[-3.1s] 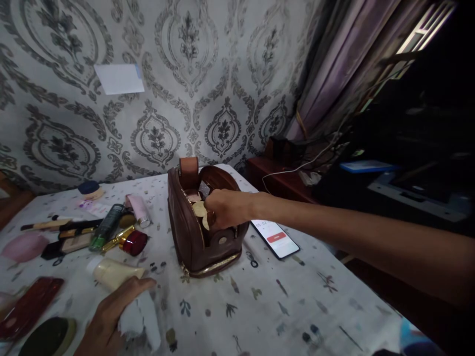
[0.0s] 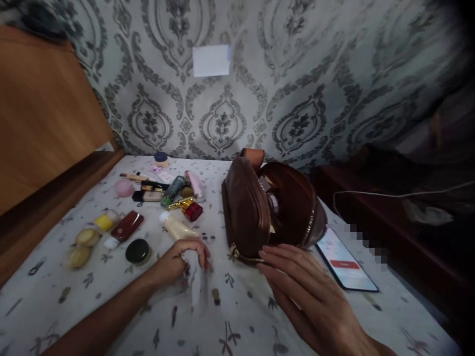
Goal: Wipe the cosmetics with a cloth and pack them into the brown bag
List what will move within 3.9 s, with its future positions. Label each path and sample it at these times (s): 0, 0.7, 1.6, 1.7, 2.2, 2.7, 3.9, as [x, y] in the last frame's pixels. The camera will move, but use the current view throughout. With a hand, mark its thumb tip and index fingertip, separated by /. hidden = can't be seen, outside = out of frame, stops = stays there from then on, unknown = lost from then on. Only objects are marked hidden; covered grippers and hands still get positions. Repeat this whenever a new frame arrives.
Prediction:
white cloth: [194, 275] [194, 263] [194, 259] [194, 261] [196, 249] [196, 249] [167, 244]
foundation bottle with black cap: [148, 196] [148, 196] [148, 196] [148, 196] [148, 196] [145, 197] [198, 222]
left hand: [189, 272]/[201, 267] [196, 249]/[198, 245] [196, 252]/[201, 244] [195, 253]/[202, 243] [199, 254]/[203, 250] [198, 255]/[204, 247] [165, 216]/[172, 218]
right hand: [276, 277]/[258, 271] [200, 253]/[196, 247] [196, 236]/[195, 230] [191, 227]/[191, 221] [176, 213]/[173, 214] [151, 204]/[150, 200] [192, 227]/[194, 224]

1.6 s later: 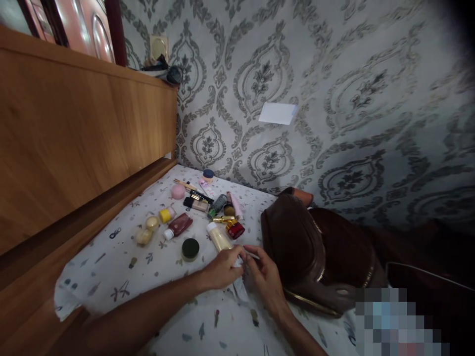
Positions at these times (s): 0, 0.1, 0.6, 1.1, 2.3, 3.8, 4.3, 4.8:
white cloth: [240, 275] [239, 276] [239, 267] [240, 267] [227, 251] [225, 241] [228, 241] [230, 243]
foundation bottle with black cap: [196, 205] [196, 205] [196, 205] [195, 204] [252, 242] [236, 262] [239, 267] [240, 264]
left hand: [242, 269]/[248, 263] [240, 270]/[249, 263] [242, 272]/[246, 270] [242, 272]/[249, 267] [230, 227]/[230, 231] [230, 226]/[231, 230] [233, 231]/[233, 227] [236, 232]/[237, 227]
right hand: [247, 254]/[242, 249] [244, 245]/[239, 239] [230, 228]/[225, 227] [203, 212]/[201, 208] [256, 244]/[250, 243] [246, 263]/[238, 260] [245, 264]/[238, 264] [250, 257]/[239, 260]

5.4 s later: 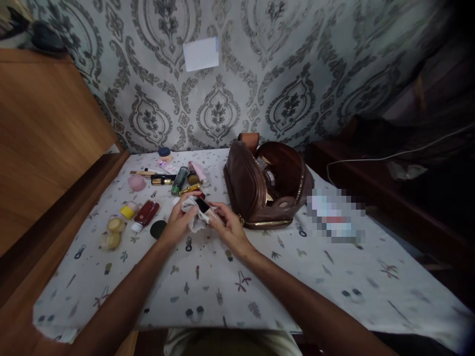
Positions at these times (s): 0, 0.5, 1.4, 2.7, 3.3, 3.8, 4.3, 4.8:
white cloth: [193, 214] [180, 209] [192, 213] [210, 227] [197, 212] [196, 210] [220, 236] [197, 210]
foundation bottle with black cap: [209, 214] [199, 209] [210, 212] [211, 208] [209, 223] [210, 221] [213, 208] [211, 218]
left hand: [197, 202]/[198, 195] [178, 189]/[182, 192] [199, 203]/[198, 198] [206, 221]/[218, 215] [197, 211]/[194, 203] [199, 207]/[198, 204] [214, 231]/[225, 228] [197, 208]/[198, 202]
right hand: [206, 217]/[204, 204] [205, 219]/[204, 208] [207, 219]/[209, 201] [214, 208]/[209, 205] [208, 214]/[205, 215] [211, 211]/[208, 214] [216, 206]/[215, 209] [212, 212]/[211, 211]

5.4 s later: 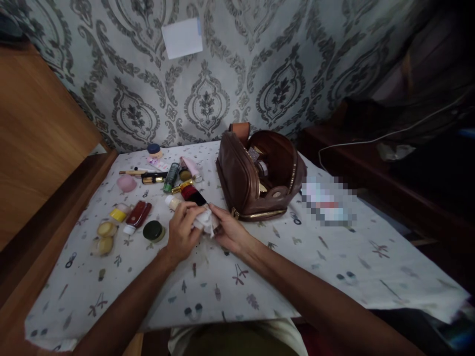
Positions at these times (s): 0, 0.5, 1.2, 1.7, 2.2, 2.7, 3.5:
white cloth: [205, 221] [213, 232] [187, 208] [210, 224] [206, 223] [206, 235] [202, 234]
foundation bottle with black cap: [205, 209] [208, 206] [206, 214] [208, 204] [210, 207] [212, 201] [220, 210]
left hand: [200, 218]/[206, 210] [207, 226]/[216, 221] [191, 205]/[189, 200] [208, 224]/[214, 219] [209, 221]/[209, 215] [211, 217]/[207, 207] [208, 224]/[208, 211]
right hand: [206, 203]/[207, 207] [209, 197]/[206, 207] [204, 206]/[203, 208] [210, 199]/[211, 202] [209, 198]/[207, 205] [212, 201]/[212, 198] [216, 219]/[213, 192]

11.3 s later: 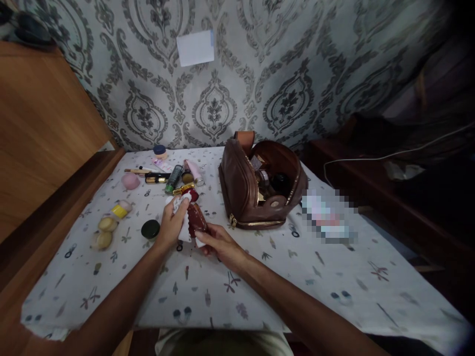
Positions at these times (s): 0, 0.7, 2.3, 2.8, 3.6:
white cloth: [183, 218] [192, 227] [194, 228] [189, 228] [206, 223]
dark red bottle with white cap: [197, 222] [205, 218] [204, 231] [201, 235] [211, 234]
left hand: [188, 198]/[189, 202] [191, 202]/[201, 195] [200, 211]/[197, 196] [191, 203]/[195, 205] [209, 220]/[212, 204]
right hand: [195, 232]/[194, 234] [206, 215]/[201, 221] [207, 215]/[200, 229] [202, 221]/[196, 236] [210, 209]/[203, 226]

